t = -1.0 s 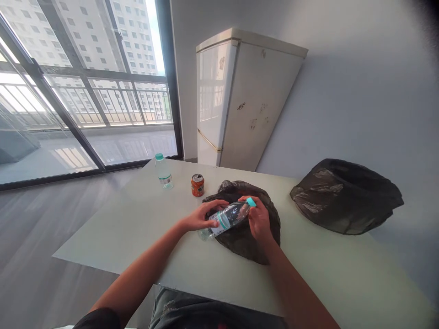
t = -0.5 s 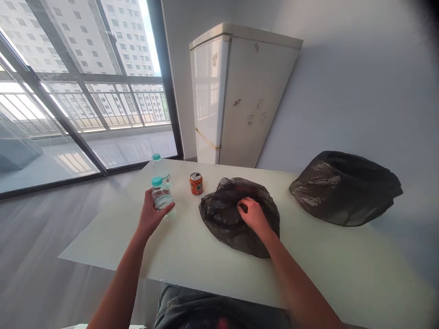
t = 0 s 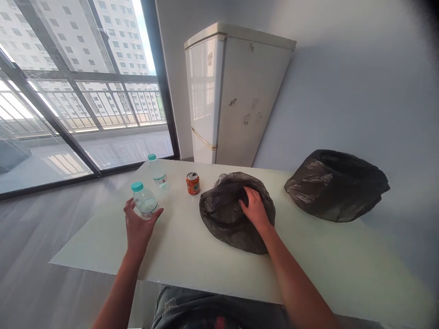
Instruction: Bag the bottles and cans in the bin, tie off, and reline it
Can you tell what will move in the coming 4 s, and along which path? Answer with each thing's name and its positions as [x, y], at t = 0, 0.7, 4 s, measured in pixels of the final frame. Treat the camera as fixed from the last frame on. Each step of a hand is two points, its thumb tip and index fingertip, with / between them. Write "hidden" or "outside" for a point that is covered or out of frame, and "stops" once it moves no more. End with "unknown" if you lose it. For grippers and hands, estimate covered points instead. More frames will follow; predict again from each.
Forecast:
black plastic trash bag: [236, 212] [238, 215] [245, 232]
left hand: [160, 208]/[133, 198] [235, 205]/[231, 185] [230, 199]/[232, 196]
right hand: [243, 199]/[242, 188] [239, 203]/[235, 198] [237, 184]/[230, 179]

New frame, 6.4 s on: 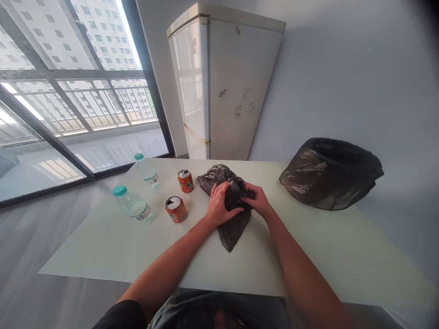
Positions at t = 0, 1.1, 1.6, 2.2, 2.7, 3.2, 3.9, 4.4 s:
black plastic trash bag: [228, 203] [218, 216] [218, 218] [238, 202] [241, 196] [241, 193] [253, 193] [230, 203]
left hand: [240, 208]/[231, 184] [234, 205]/[231, 209] [235, 210]/[237, 196] [233, 206]/[234, 209] [224, 201]/[229, 200] [242, 212]/[237, 187] [236, 205]/[234, 209] [223, 186]/[238, 206]
right hand: [241, 197]/[247, 194] [224, 211]/[224, 193] [232, 195]/[225, 202] [272, 179]/[263, 177] [263, 177]/[256, 187] [251, 181]/[246, 186] [278, 173]/[274, 179] [240, 195]/[233, 196]

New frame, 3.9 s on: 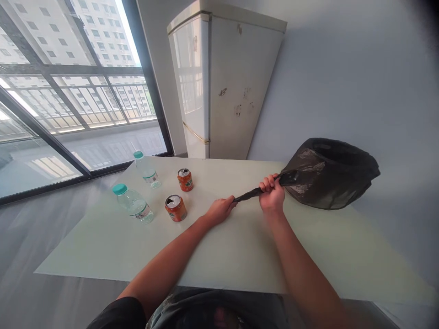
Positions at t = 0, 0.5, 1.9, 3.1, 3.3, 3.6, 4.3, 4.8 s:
black plastic trash bag: [252, 193] [230, 202] [236, 206] [234, 208] [230, 208] [228, 208] [231, 206] [229, 194]
left hand: [236, 204]/[233, 208] [223, 185]/[237, 206] [231, 218]/[234, 216] [238, 209]/[236, 212] [233, 200]/[236, 209] [228, 191]/[236, 209] [237, 212]/[235, 207] [231, 194]/[229, 193]
right hand: [278, 173]/[274, 179] [240, 194]/[233, 195] [244, 180]/[241, 190] [234, 187]/[242, 200] [223, 202]/[233, 203] [225, 208]/[229, 204] [227, 202]/[228, 200] [231, 190]/[232, 189]

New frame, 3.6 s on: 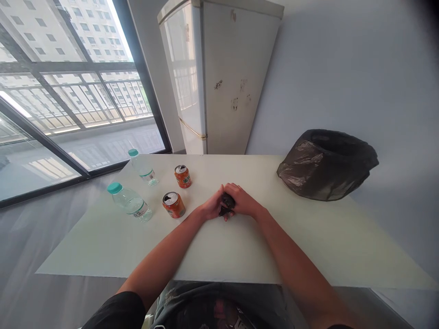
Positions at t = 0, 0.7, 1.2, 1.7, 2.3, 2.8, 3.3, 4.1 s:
black plastic trash bag: [226, 203] [228, 201] [227, 190] [225, 189] [223, 187] [223, 187] [223, 187] [222, 191]
left hand: [225, 186]/[234, 204] [234, 206]/[233, 202] [229, 189]/[227, 188] [222, 184]/[221, 186] [223, 185]/[221, 184] [222, 185]/[221, 185] stops
right hand: [223, 204]/[227, 200] [224, 197]/[226, 195] [229, 185]/[229, 184] [227, 183]/[227, 186] [227, 190]/[227, 184] [227, 188]/[226, 186] [227, 187]/[226, 187] [224, 185]/[223, 184]

